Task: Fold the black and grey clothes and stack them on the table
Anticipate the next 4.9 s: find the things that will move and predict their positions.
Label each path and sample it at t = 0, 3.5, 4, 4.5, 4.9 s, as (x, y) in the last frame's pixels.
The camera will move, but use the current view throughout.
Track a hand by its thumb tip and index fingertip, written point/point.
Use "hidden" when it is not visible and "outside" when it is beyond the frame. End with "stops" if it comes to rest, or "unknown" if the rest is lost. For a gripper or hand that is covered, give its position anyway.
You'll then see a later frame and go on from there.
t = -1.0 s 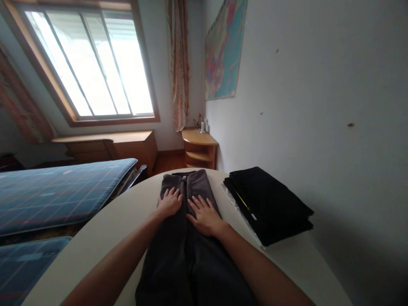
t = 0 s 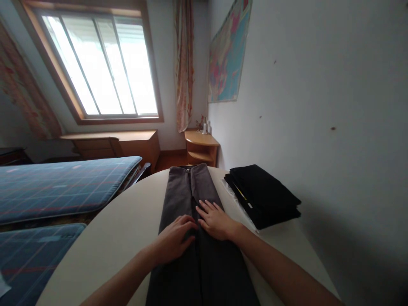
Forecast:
dark grey zip-up garment: (196, 238) hidden hidden (194, 269) (195, 233)

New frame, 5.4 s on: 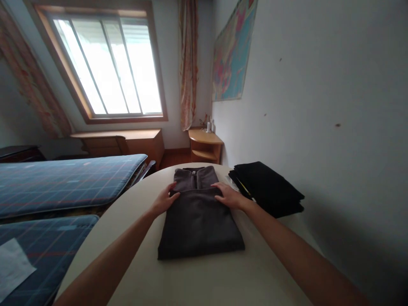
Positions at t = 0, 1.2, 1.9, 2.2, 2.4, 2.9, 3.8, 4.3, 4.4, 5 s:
dark grey zip-up garment: (200, 214) (203, 253) (202, 248) (202, 248) (202, 247) (202, 246) (204, 252) (204, 253) (204, 252) (203, 240)
left hand: (183, 193)/(180, 185) outside (172, 189)/(174, 191) (173, 192)/(175, 192) (173, 188)/(175, 192) (180, 190)/(177, 193) (191, 248)/(187, 239) (185, 244)/(193, 232) (186, 240)/(195, 231) (185, 183)/(190, 181)
right hand: (216, 196)/(210, 186) outside (213, 225)/(212, 228) (214, 225)/(212, 229) (214, 225)/(212, 229) (214, 226)/(212, 229) (216, 243)/(215, 238) (213, 241)/(201, 239) (215, 236)/(202, 234) (206, 181)/(199, 178)

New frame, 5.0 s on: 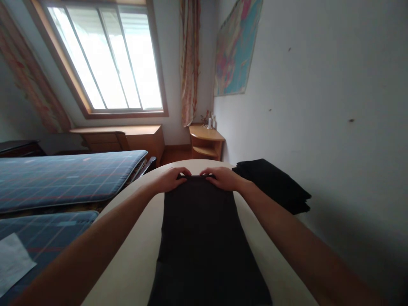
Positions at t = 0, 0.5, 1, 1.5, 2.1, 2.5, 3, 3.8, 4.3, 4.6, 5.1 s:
dark grey zip-up garment: (204, 241) (204, 241) (203, 241) (202, 241) (202, 241) (202, 242) (202, 243) (204, 239) (203, 238) (202, 221) (203, 230)
left hand: (186, 181)/(191, 178) (178, 186)/(180, 181) (170, 189)/(169, 183) (192, 200)/(190, 189) (195, 224)/(198, 206) (201, 260)/(209, 230) (185, 242)/(190, 219) (179, 191)/(178, 183) (179, 191)/(180, 189) (178, 175)/(180, 172) (172, 202)/(174, 196)
right hand: (208, 179)/(200, 176) (207, 183)/(201, 177) (219, 181)/(216, 176) (194, 201)/(196, 189) (196, 226)/(196, 209) (206, 271)/(203, 231) (212, 247)/(210, 222) (215, 186)/(214, 179) (217, 189)/(216, 185) (220, 173)/(216, 169) (235, 193)/(228, 189)

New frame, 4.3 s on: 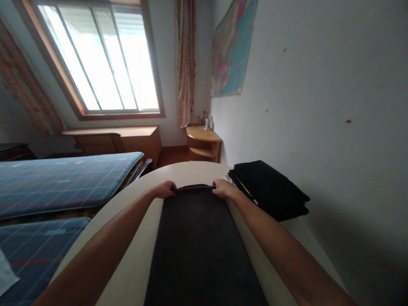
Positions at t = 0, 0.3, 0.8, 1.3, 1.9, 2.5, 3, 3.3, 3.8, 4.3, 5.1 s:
dark grey zip-up garment: (200, 245) (199, 227) (199, 239) (200, 242) (201, 249) (202, 247) (203, 245) (203, 245) (202, 246) (201, 246) (199, 248)
left hand: (175, 195)/(176, 193) (174, 178)/(175, 175) (166, 209)/(168, 203) (162, 220)/(166, 214) (150, 268)/(169, 257) (151, 272)/(169, 260) (153, 274)/(173, 260) (155, 276)/(176, 265) (159, 274)/(181, 265) (154, 274)/(179, 261) (182, 225)/(186, 213)
right hand: (214, 192)/(213, 188) (216, 175)/(213, 171) (233, 198)/(225, 193) (239, 205)/(230, 199) (241, 242)/(236, 207) (230, 217)/(222, 211) (231, 213)/(222, 208) (235, 214)/(223, 208) (217, 285)/(202, 240) (219, 263)/(211, 253) (191, 236)/(192, 212)

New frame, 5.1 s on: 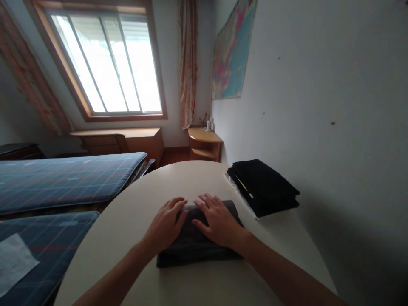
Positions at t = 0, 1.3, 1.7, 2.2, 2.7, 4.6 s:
dark grey zip-up garment: (200, 232) (208, 249) (211, 254) (214, 253) (217, 251) (268, 181)
left hand: (185, 212)/(189, 204) (174, 215)/(170, 207) (176, 230)/(166, 238) (181, 215)/(173, 213) (191, 232)/(177, 201) unknown
right hand: (193, 222)/(194, 203) (229, 211)/(236, 222) (218, 221)/(222, 224) (219, 228)/(228, 233) (222, 226)/(228, 227) (250, 163)/(253, 156)

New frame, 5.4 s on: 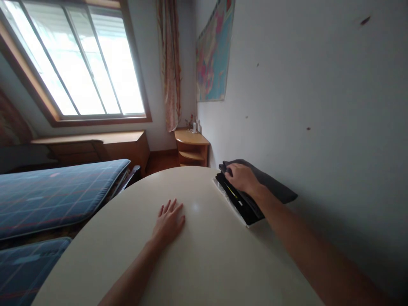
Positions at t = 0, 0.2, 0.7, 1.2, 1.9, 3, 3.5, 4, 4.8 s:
dark grey zip-up garment: (260, 183) (258, 185) (258, 185) (258, 185) (259, 183) (180, 223) (214, 256) (173, 245) (171, 255)
right hand: (225, 174)/(225, 171) (200, 200)/(200, 190) (193, 216)/(196, 200) (193, 216)/(196, 200) (232, 177)/(233, 174) (209, 122)/(214, 123) (196, 148)/(195, 157) (239, 188)/(241, 185) (256, 183)/(255, 183)

